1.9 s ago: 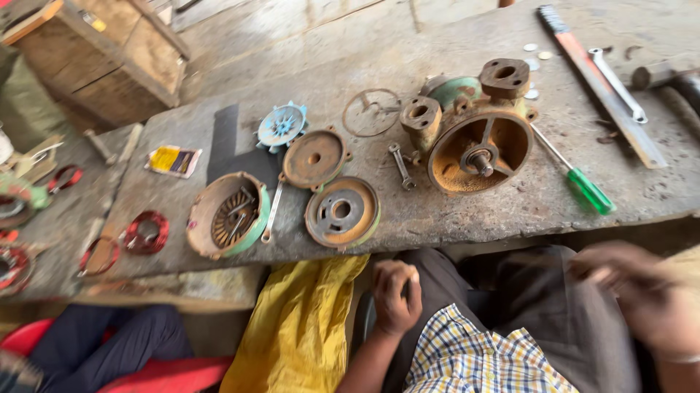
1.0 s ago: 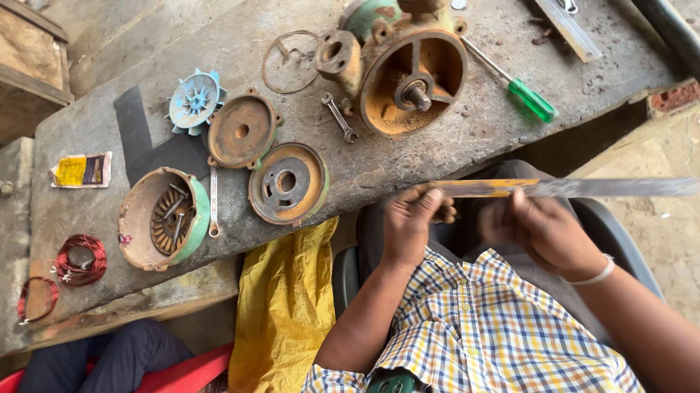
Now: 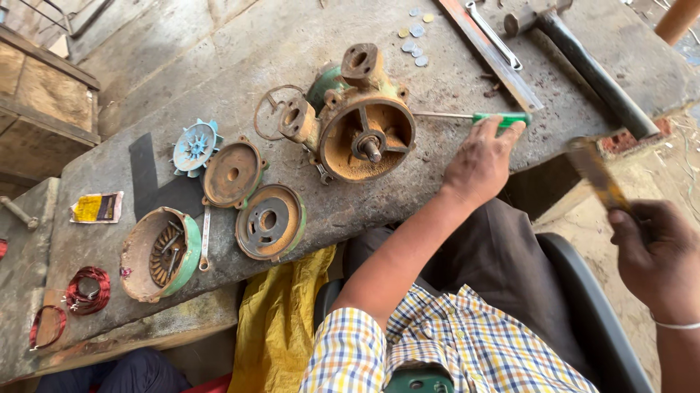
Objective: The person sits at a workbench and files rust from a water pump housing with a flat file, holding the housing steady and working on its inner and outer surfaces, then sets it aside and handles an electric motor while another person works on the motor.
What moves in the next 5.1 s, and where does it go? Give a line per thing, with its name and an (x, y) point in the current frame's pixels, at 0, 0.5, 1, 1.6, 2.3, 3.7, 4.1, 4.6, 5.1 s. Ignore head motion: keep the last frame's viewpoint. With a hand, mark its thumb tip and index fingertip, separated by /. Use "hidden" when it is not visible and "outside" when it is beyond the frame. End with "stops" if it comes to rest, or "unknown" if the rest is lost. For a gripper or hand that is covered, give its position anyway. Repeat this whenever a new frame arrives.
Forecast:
flat metal file blade: (623, 213) (571, 122) (482, 84) (471, 83) (486, 44) (504, 119) (474, 158) (464, 182) (463, 214)
left hand: (508, 140)/(524, 116) (326, 35)/(322, 21) (367, 61)/(364, 47) (365, 66)/(363, 51) (373, 62)/(369, 44) (355, 72)/(352, 54) (344, 78)/(343, 60) (340, 75)/(339, 57) (340, 74)/(339, 54)
right hand: (615, 219)/(624, 220) (547, 135)/(557, 123) (455, 89)/(450, 74) (437, 89)/(435, 86) (437, 63)/(423, 66) (484, 129)/(492, 124) (467, 162)/(472, 126) (452, 178)/(447, 135) (454, 195)/(458, 157)

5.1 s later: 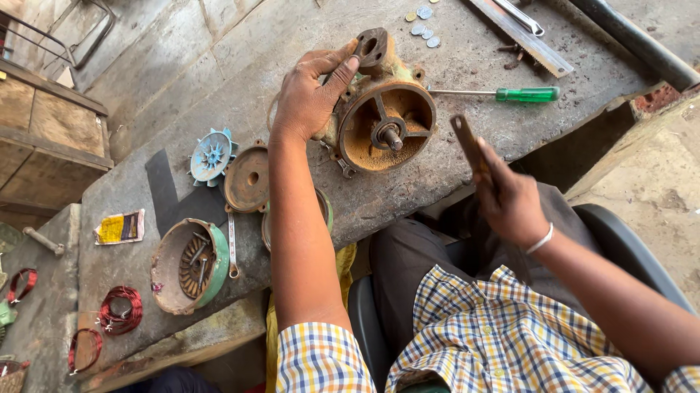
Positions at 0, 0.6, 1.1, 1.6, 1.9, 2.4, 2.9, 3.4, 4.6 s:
flat metal file blade: (491, 196) (493, 179) (499, 197) (476, 201) (449, 218) (400, 267) (507, 195) (457, 238) (503, 52)
left hand: (356, 64)/(351, 44) (358, 64)/(350, 53) (356, 63)/(349, 55) (357, 62)/(352, 45) (358, 60)/(352, 45) (359, 57)/(354, 45) (365, 53)/(357, 47) (369, 56)/(359, 47) (359, 47)/(363, 50)
right hand: (479, 178)/(482, 139) (474, 162)/(472, 118) (479, 175)/(480, 132) (462, 179)/(466, 137) (442, 191)/(455, 156) (381, 241)/(383, 204) (455, 164)/(439, 133) (414, 203)/(404, 171) (443, 68)/(429, 58)

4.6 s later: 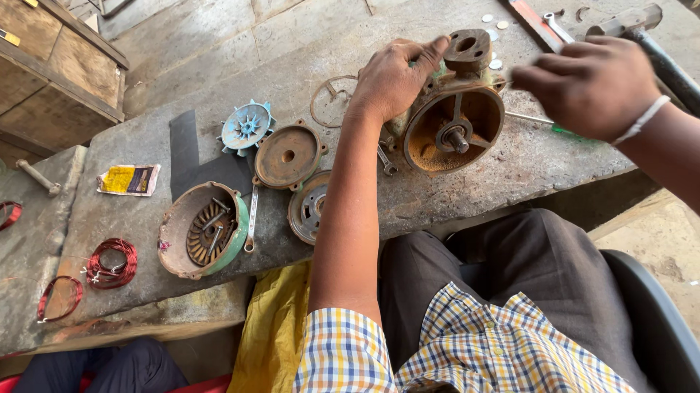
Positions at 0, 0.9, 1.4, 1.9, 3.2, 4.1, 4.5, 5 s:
flat metal file blade: (585, 82) (589, 46) hidden hidden (609, 113) (680, 124) (636, 121) (584, 82)
rusty water pump housing: (448, 109) (449, 109) (448, 110) (448, 110) (450, 107) (432, 100) (445, 112) (442, 111)
left hand: (445, 51)/(437, 58) (434, 42)/(444, 45) (432, 40)/(442, 42) (421, 34)/(439, 40) (423, 37)/(449, 45) (441, 64)/(455, 64) (431, 51)/(447, 75) (427, 44)/(445, 61)
right hand: (521, 86)/(509, 75) (546, 68)/(517, 47) (530, 85)/(503, 66) (509, 72)/(446, 66) (584, 121)/(591, 116) (656, 155)/(661, 151) (588, 118)/(585, 111) (543, 94)/(523, 83)

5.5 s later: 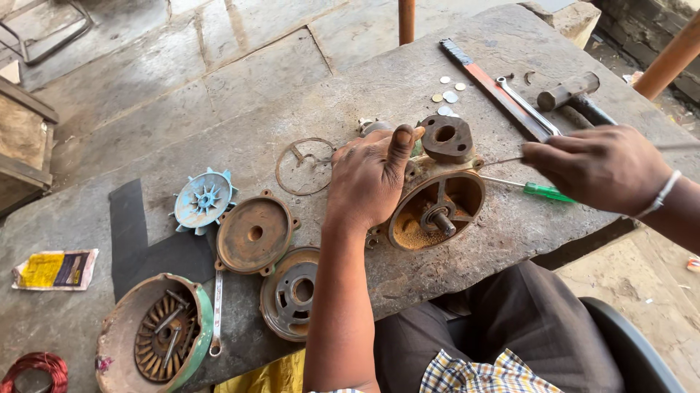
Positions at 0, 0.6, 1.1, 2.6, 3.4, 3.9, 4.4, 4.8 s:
flat metal file blade: (585, 153) (627, 218) (622, 232) (488, 144) (659, 229) (568, 308) (511, 262) (501, 266)
rusty water pump housing: (430, 186) (423, 161) (423, 149) (432, 182) (428, 190) (422, 173) (415, 170) (414, 172)
left hand: (406, 133)/(420, 131) (411, 138)/(422, 136) (411, 137)/(419, 133) (393, 103)/(429, 98) (396, 166)/(415, 164) (485, 121)/(465, 126) (453, 92)/(428, 68) (453, 93)/(425, 84)
right hand: (534, 173)/(524, 155) (603, 217)/(602, 205) (611, 242)/(610, 227) (468, 164)/(429, 152) (643, 234)/(640, 225) (560, 274)/(572, 234) (495, 238)/(503, 198) (489, 238)/(494, 203)

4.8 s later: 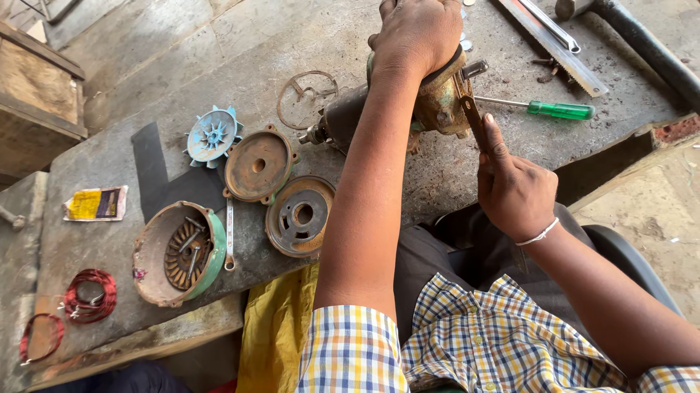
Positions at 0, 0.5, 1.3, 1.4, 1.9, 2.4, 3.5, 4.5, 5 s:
flat metal file blade: (494, 180) (494, 161) (531, 190) (532, 202) (510, 209) (491, 203) (483, 183) (509, 184) (506, 173)
right hand: (484, 154)/(488, 113) (481, 149)/(486, 100) (519, 177)/(511, 133) (526, 163)/(544, 118) (489, 147)/(483, 123) (484, 145)/(487, 121) (475, 130)/(467, 114) (496, 167)/(496, 122) (495, 164)/(486, 122)

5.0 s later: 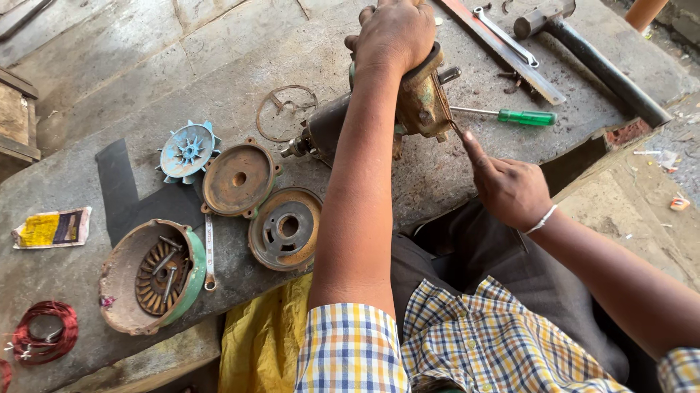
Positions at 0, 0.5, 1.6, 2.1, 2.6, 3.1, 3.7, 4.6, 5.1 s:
flat metal file blade: (487, 180) (475, 155) (565, 214) (578, 221) (558, 216) (472, 198) (458, 200) (468, 224) (460, 226)
rusty water pump housing: (401, 100) (398, 95) (398, 111) (393, 107) (400, 130) (391, 132) stops
left hand: (413, 6)/(401, 12) outside/(400, 12) (443, 60)/outside (430, 83)/(447, 32) (348, 127)/(383, 80) (346, 93)/(349, 68) (347, 89)/(351, 67) stops
right hand: (475, 173)/(465, 133) (462, 148)/(456, 102) (571, 201)/(605, 143) (576, 200)/(609, 158) (549, 205)/(573, 157) (458, 192)/(467, 157) (449, 189)/(460, 154) (457, 208)/(465, 172) (452, 211)/(464, 171)

